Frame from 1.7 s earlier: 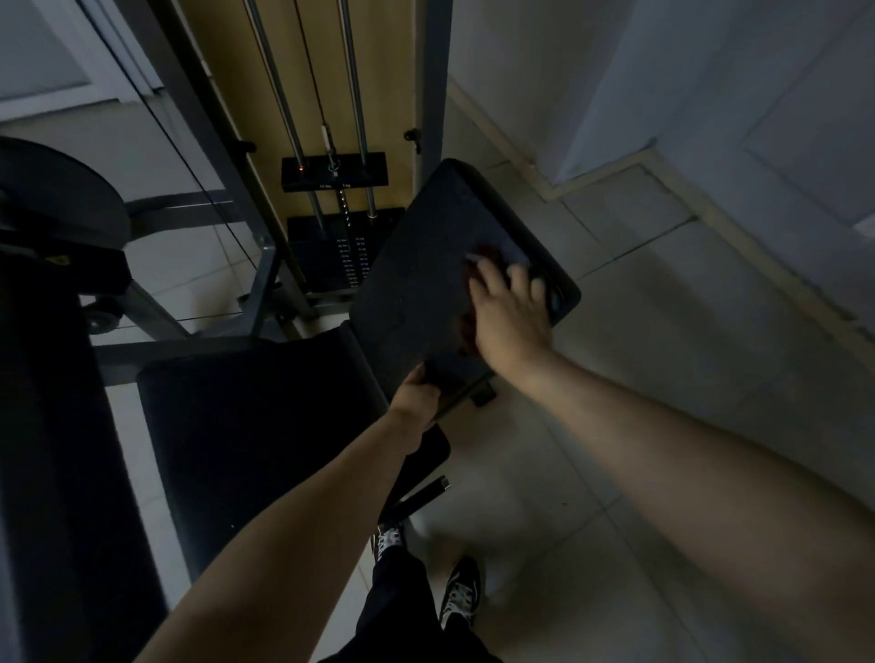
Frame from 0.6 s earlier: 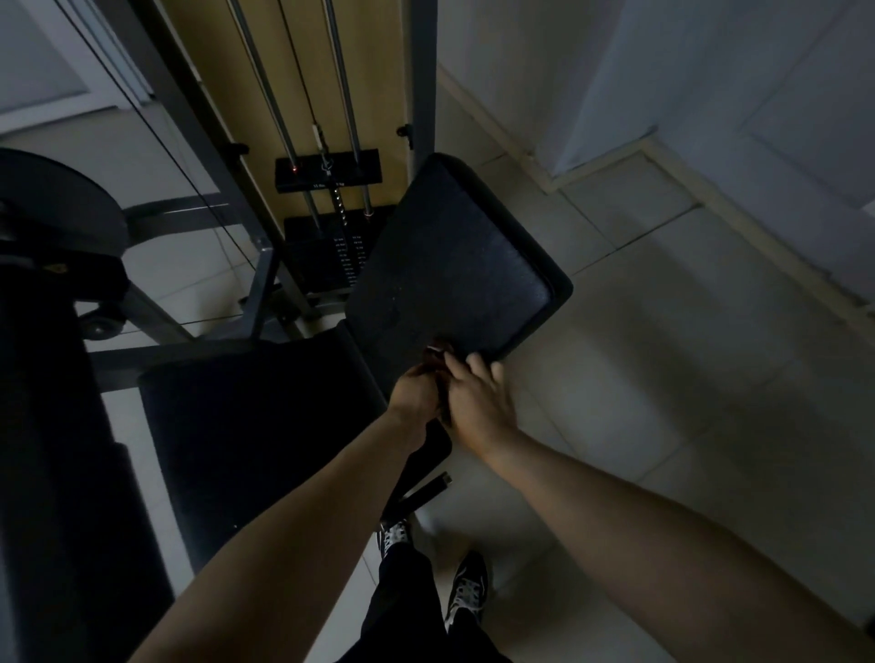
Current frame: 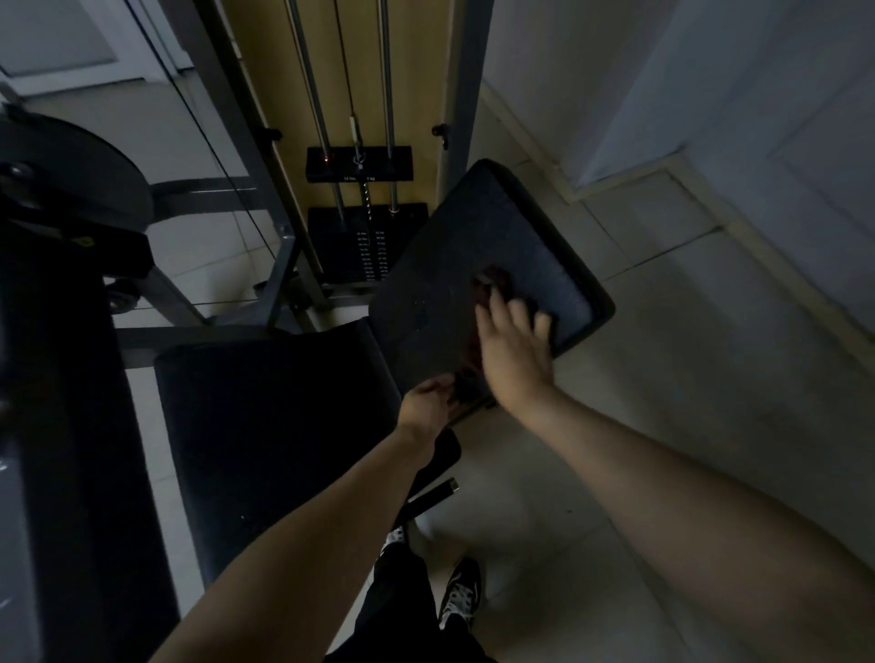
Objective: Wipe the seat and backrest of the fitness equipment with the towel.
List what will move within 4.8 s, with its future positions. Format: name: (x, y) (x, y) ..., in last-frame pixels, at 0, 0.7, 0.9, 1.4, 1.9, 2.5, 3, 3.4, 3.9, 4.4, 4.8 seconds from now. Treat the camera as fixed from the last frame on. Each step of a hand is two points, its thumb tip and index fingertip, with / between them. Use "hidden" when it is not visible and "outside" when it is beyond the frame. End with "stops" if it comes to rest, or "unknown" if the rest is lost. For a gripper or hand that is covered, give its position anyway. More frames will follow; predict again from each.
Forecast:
dark red towel: (483, 308) (437, 229) (404, 305) (418, 217) (418, 256) (471, 181) (488, 170) (429, 220) (425, 217) (373, 296) (421, 327)
left hand: (438, 396)/(450, 386) (402, 360)/(391, 338) (391, 315)/(386, 296) (402, 278)/(409, 261) (419, 269)/(410, 256) (456, 189)/(459, 164) (481, 191)/(480, 160) (422, 220)/(431, 229) (444, 256)/(434, 222) (372, 292)/(379, 295) (437, 355)/(429, 324)
right hand: (486, 337)/(484, 295) (449, 256)/(452, 208) (419, 338)/(412, 313) (434, 224)/(430, 199) (471, 225)/(468, 179) (514, 200)/(530, 186) (510, 198)/(529, 185) (494, 214)/(529, 182) (437, 232)/(438, 190) (410, 259)/(411, 235) (401, 283)/(402, 238)

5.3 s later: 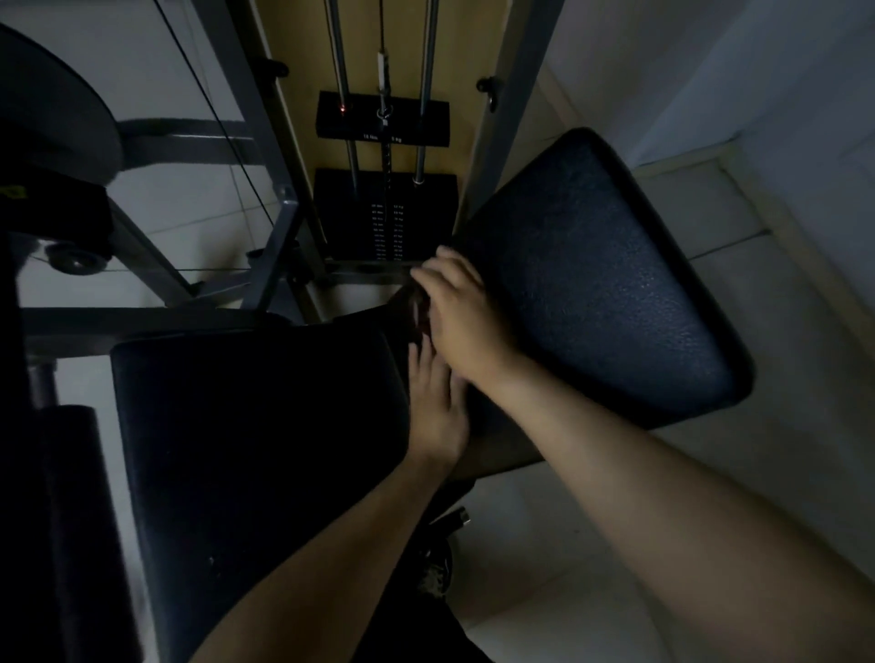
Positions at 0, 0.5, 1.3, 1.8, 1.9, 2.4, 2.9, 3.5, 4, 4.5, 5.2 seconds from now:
dark red towel: (421, 321) (426, 331) (424, 352) (418, 370) (406, 337) (380, 338) (411, 430) (410, 384) (464, 384) (635, 329) (452, 392)
left hand: (456, 367)/(447, 325) (450, 354)/(424, 327) (446, 375)/(421, 347) (442, 396)/(418, 365) (425, 352)/(405, 329) (393, 350)/(382, 336) (433, 468)/(424, 435) (420, 400)/(416, 377) (489, 421)/(468, 380) (641, 383)/(648, 326) (479, 392)/(485, 391)
right hand: (440, 303)/(421, 268) (497, 481)/(502, 477) (480, 466)/(511, 431) (452, 463)/(474, 441) (444, 460)/(470, 441) (439, 460)/(462, 455) (440, 467)/(460, 454) (445, 479)/(465, 449) (503, 463)/(529, 431) (654, 382)/(674, 372) (632, 391)/(618, 391)

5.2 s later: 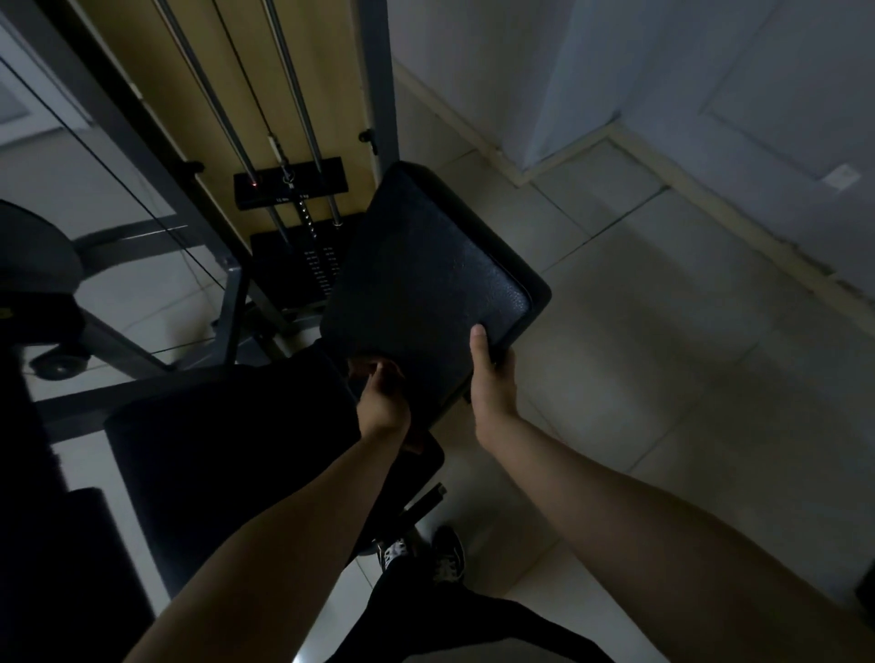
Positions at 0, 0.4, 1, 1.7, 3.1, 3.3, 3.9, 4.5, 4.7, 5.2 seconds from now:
dark red towel: (370, 372) (380, 407) (306, 382) (313, 336) (342, 399) (358, 421) (329, 376) (372, 467) (350, 424) (348, 443)
left hand: (388, 365)/(400, 367) (369, 383)/(371, 398) (296, 391)/(300, 385) (313, 331)/(322, 332) (361, 418)/(351, 400) (377, 448)/(370, 427) (338, 381)/(326, 368) (403, 478)/(378, 447) (363, 430)/(352, 414) (369, 449)/(357, 433)
right hand: (471, 327)/(481, 334) (396, 407)/(390, 427) (320, 388)/(313, 377) (351, 457)/(343, 461) (380, 462)/(398, 435) (383, 461)/(397, 436) (382, 471)/(393, 445) (385, 473)/(411, 435) (392, 467)/(404, 438) (382, 474)/(400, 442)

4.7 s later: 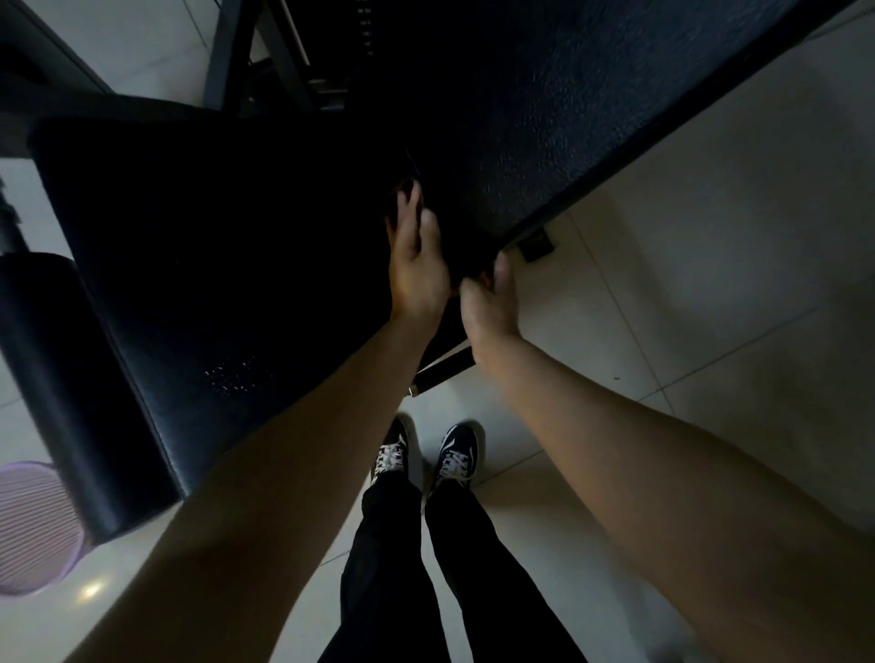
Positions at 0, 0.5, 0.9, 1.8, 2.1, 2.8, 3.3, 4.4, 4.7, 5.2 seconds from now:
dark red towel: (405, 205) (393, 245) (395, 211) (402, 312) (368, 244) (248, 179) (207, 150) (99, 141) (152, 132) (126, 112)
left hand: (426, 217)/(408, 194) (425, 257)/(406, 237) (427, 226)/(408, 195) (377, 276)/(396, 278) (355, 251)/(342, 214) (232, 193)/(225, 182) (148, 202)/(77, 186) stops
right hand: (457, 287)/(478, 252) (443, 291)/(473, 255) (443, 286)/(478, 255) (415, 319)/(417, 317) (384, 280)/(394, 243) (256, 158)/(248, 151) (227, 156)/(226, 148) (118, 157)/(100, 157) (187, 162)/(164, 164) (145, 155)/(123, 153)

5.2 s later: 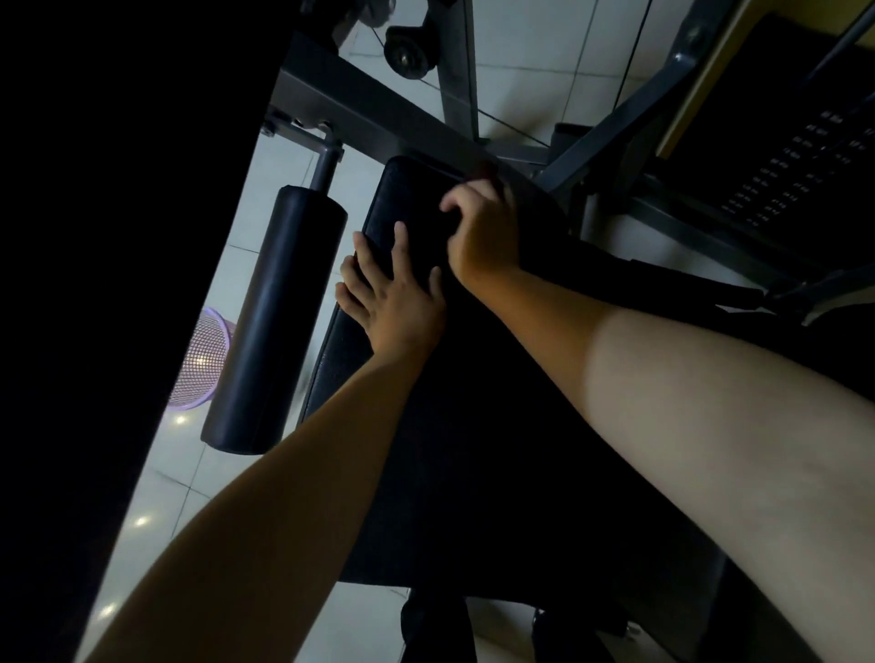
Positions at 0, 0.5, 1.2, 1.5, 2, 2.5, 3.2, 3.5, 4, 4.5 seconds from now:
dark red towel: (479, 185) (593, 261) (472, 233) (608, 273) (405, 240) (602, 300) (494, 276) (515, 268) (476, 214) (489, 277)
left hand: (436, 269)/(397, 225) (436, 271)/(397, 227) (437, 272)/(390, 228) (436, 273)/(390, 230) (437, 272)/(376, 230) (420, 295)/(353, 248) (412, 322)/(337, 282) (411, 323)/(337, 282) (411, 323)/(338, 283) (413, 322)/(345, 279)
right hand: (462, 227)/(447, 214) (591, 295)/(578, 266) (477, 249)/(461, 217) (601, 299)/(615, 258) (412, 248)/(394, 218) (596, 298)/(613, 283) (509, 301)/(495, 251) (522, 273)/(521, 254) (494, 227)/(485, 192) (499, 291)/(484, 252)

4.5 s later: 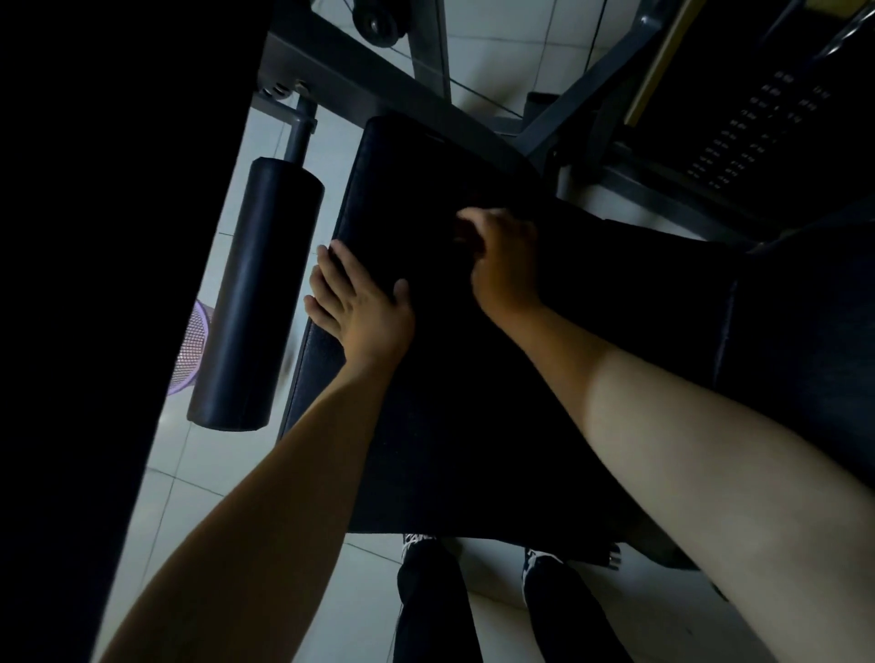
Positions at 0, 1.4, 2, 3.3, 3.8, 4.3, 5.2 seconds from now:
dark red towel: (472, 235) (408, 264) (543, 293) (409, 317) (436, 337) (351, 334) (534, 386)
left hand: (399, 283)/(330, 242) (399, 282)/(332, 241) (403, 287)/(334, 242) (349, 385)/(283, 334) (346, 395)/(287, 348) (338, 433)/(282, 384) (372, 454)/(325, 392)
right hand: (481, 248)/(466, 211) (418, 279)/(403, 228) (533, 315)/(549, 269) (438, 339)/(411, 302) (454, 364)/(455, 317) (412, 372)/(403, 323) (535, 400)/(547, 361)

